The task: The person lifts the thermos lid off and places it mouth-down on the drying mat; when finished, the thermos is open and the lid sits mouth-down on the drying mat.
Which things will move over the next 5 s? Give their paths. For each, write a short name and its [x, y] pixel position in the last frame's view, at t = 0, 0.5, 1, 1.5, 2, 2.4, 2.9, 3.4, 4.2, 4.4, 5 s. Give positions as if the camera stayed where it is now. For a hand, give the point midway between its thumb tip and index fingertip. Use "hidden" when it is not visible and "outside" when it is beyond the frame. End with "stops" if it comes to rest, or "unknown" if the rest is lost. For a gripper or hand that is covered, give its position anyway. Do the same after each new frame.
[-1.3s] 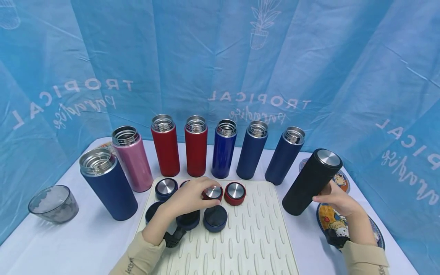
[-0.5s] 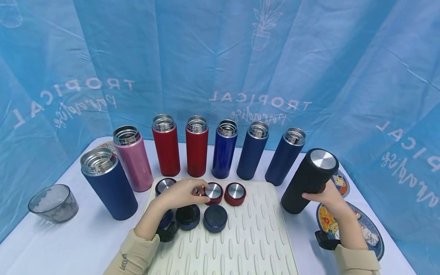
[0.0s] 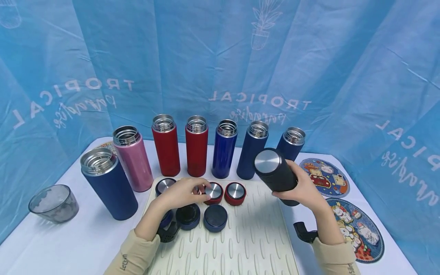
black thermos body: [283, 181] [256, 178] [257, 181] [260, 184] [260, 182] stops
black thermos lid with steel top: [269, 163] [232, 171] [215, 177] [214, 182] [213, 181] [213, 182] [212, 181] [211, 180] stops
left hand: [207, 193] [207, 189] [208, 178] [210, 183] [208, 182] [209, 182] [208, 181] [206, 180] [205, 176] stops
right hand: [270, 176] [245, 178] [238, 180] [235, 182] [234, 181] stops

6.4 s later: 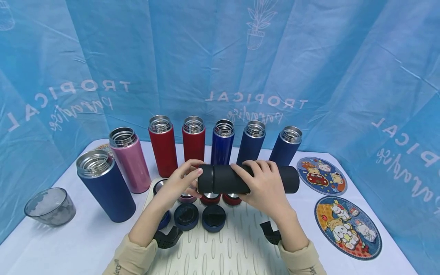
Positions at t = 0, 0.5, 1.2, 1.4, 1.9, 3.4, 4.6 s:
black thermos body: [256, 179] [259, 178] [259, 178] [260, 178] [259, 178] [260, 179] [263, 170]
right hand: [230, 179] [232, 178] [232, 178] [233, 178] [233, 178] [233, 177] [256, 170]

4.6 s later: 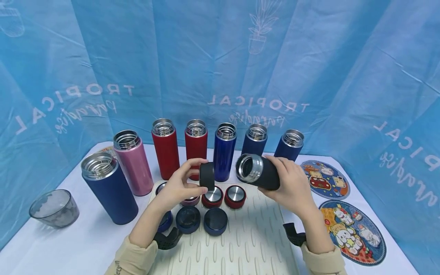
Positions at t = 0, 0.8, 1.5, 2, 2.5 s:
black thermos body: [265, 173] [310, 185] [310, 185] [310, 185] hidden
black thermos lid with steel top: [207, 176] [209, 178] [224, 189] [250, 220] hidden
left hand: [203, 174] [205, 176] [223, 189] [248, 219] unknown
right hand: [258, 173] [308, 174] stops

